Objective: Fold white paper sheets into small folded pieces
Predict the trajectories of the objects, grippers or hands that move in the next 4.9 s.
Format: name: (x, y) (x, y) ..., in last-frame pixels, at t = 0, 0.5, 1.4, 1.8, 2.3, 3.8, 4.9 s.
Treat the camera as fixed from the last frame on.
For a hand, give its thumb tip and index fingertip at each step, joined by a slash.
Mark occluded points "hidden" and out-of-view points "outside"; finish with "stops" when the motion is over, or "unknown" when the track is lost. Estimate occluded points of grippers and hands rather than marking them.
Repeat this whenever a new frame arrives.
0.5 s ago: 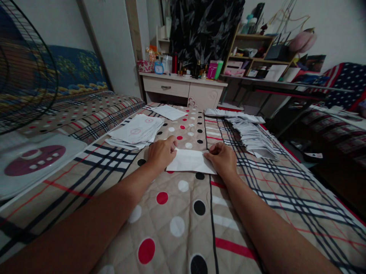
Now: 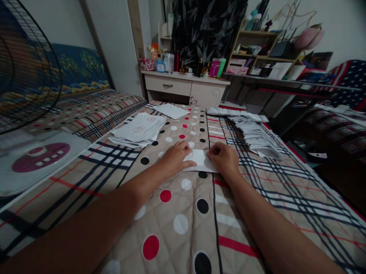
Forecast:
white paper sheet: (198, 160) (207, 161) (198, 159) (191, 161) (211, 147) (197, 149) (193, 149)
left hand: (197, 164)/(194, 155) (194, 164)/(197, 148) (202, 169)/(201, 152) (178, 147)/(182, 144) (179, 133)/(191, 148) (188, 153)/(192, 148) (188, 154)/(184, 157)
right hand: (211, 153)/(211, 152) (171, 156)/(182, 140) (203, 159)/(204, 148) (204, 176)/(196, 155) (222, 146)/(223, 146) (209, 158)/(200, 157) (205, 155)/(206, 157)

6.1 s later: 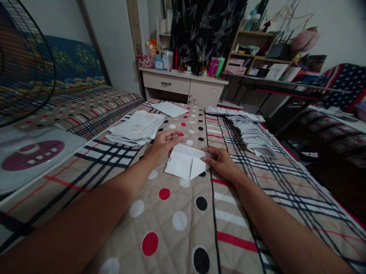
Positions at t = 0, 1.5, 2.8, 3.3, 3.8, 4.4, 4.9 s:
white paper sheet: (186, 161) (198, 155) (196, 155) (196, 152) (196, 152) (199, 152) (199, 154)
left hand: (184, 137)/(182, 133) (192, 167)/(194, 170) (191, 159)/(193, 147) (198, 169)/(197, 167) (200, 170)/(199, 168) (197, 165)/(193, 165) (196, 160)/(200, 140)
right hand: (201, 159)/(197, 154) (208, 149)/(206, 149) (201, 168)/(201, 159) (204, 166)/(202, 161) (203, 153)/(204, 140) (207, 151)/(208, 150) (207, 153)/(206, 146)

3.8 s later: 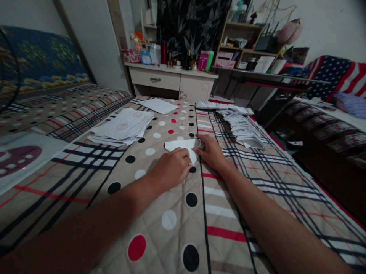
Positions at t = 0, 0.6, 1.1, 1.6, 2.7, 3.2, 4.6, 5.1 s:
left hand: (190, 166)/(190, 164) (187, 161)/(183, 162) (187, 156)/(190, 135) (188, 157)/(193, 136) (170, 144)/(177, 146) (181, 150)/(176, 133) (175, 151)/(181, 153) (175, 145)/(175, 141)
right hand: (194, 148)/(195, 136) (197, 146)/(199, 145) (198, 148)/(196, 142) (201, 150)/(196, 149) (201, 152)/(196, 153) (195, 151)/(199, 139) (205, 155)/(199, 154) (202, 148)/(201, 146)

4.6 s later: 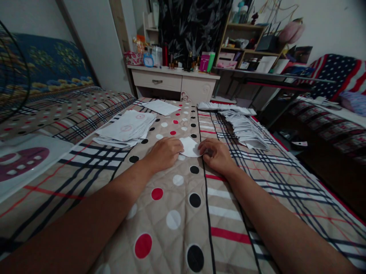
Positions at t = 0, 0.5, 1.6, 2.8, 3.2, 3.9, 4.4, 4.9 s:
white paper sheet: (189, 147) (188, 146) (188, 143) (202, 132) (202, 132) (195, 133) (194, 138) (195, 134)
left hand: (177, 152)/(183, 154) (177, 146)/(177, 142) (181, 150)/(174, 137) (202, 138)/(196, 139) (195, 130)/(192, 139) (178, 126)/(180, 137) (183, 125)/(181, 126) (193, 134)/(183, 121)
right hand: (207, 156)/(201, 155) (205, 149)/(203, 147) (197, 152)/(203, 148) (202, 139)/(202, 143) (216, 136)/(216, 143) (213, 141)/(219, 142) (205, 142)/(203, 141) (206, 142)/(204, 140)

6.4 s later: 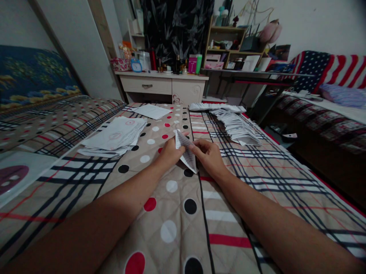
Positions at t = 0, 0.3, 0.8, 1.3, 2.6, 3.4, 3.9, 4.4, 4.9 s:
white paper sheet: (186, 150) (190, 150) (199, 147) (193, 140) (192, 153) (190, 152) (194, 155) (191, 156) (188, 159)
left hand: (186, 148)/(190, 135) (189, 141)/(190, 142) (181, 150)/(201, 145) (189, 152)/(185, 153) (197, 156)/(191, 146) (184, 142)/(186, 144) (189, 147)/(192, 149) (192, 144)/(187, 140) (192, 144)/(188, 147)
right hand: (190, 146)/(189, 149) (195, 146)/(195, 152) (200, 143)/(201, 149) (199, 145)/(202, 151) (196, 144)/(197, 150) (192, 145)/(199, 151) (194, 142)/(199, 152) (193, 142)/(196, 153) (191, 148)/(199, 157)

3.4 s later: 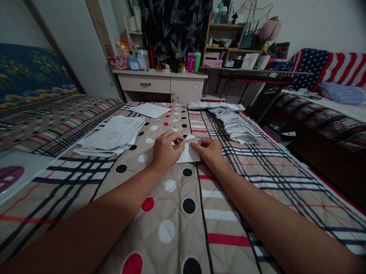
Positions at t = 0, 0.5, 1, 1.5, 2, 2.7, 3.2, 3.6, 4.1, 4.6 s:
white paper sheet: (189, 151) (193, 154) (189, 154) (186, 158) (193, 141) (188, 155) (188, 156) (193, 157) (191, 152) (188, 147)
left hand: (182, 141)/(184, 142) (188, 146)/(191, 147) (191, 143)/(186, 139) (190, 142)/(187, 146) (188, 143)/(185, 138) (180, 146)/(180, 146) (188, 142)/(185, 149) (195, 163)/(193, 149) (193, 158)/(191, 137) (187, 147)/(185, 135)
right hand: (190, 144)/(198, 150) (193, 141)/(198, 151) (191, 141)/(194, 151) (189, 147)/(198, 156) (194, 142)/(189, 141) (190, 147)/(194, 142) (192, 146)/(197, 146) (193, 143)/(197, 145) (194, 142)/(198, 142) (193, 143)/(198, 139)

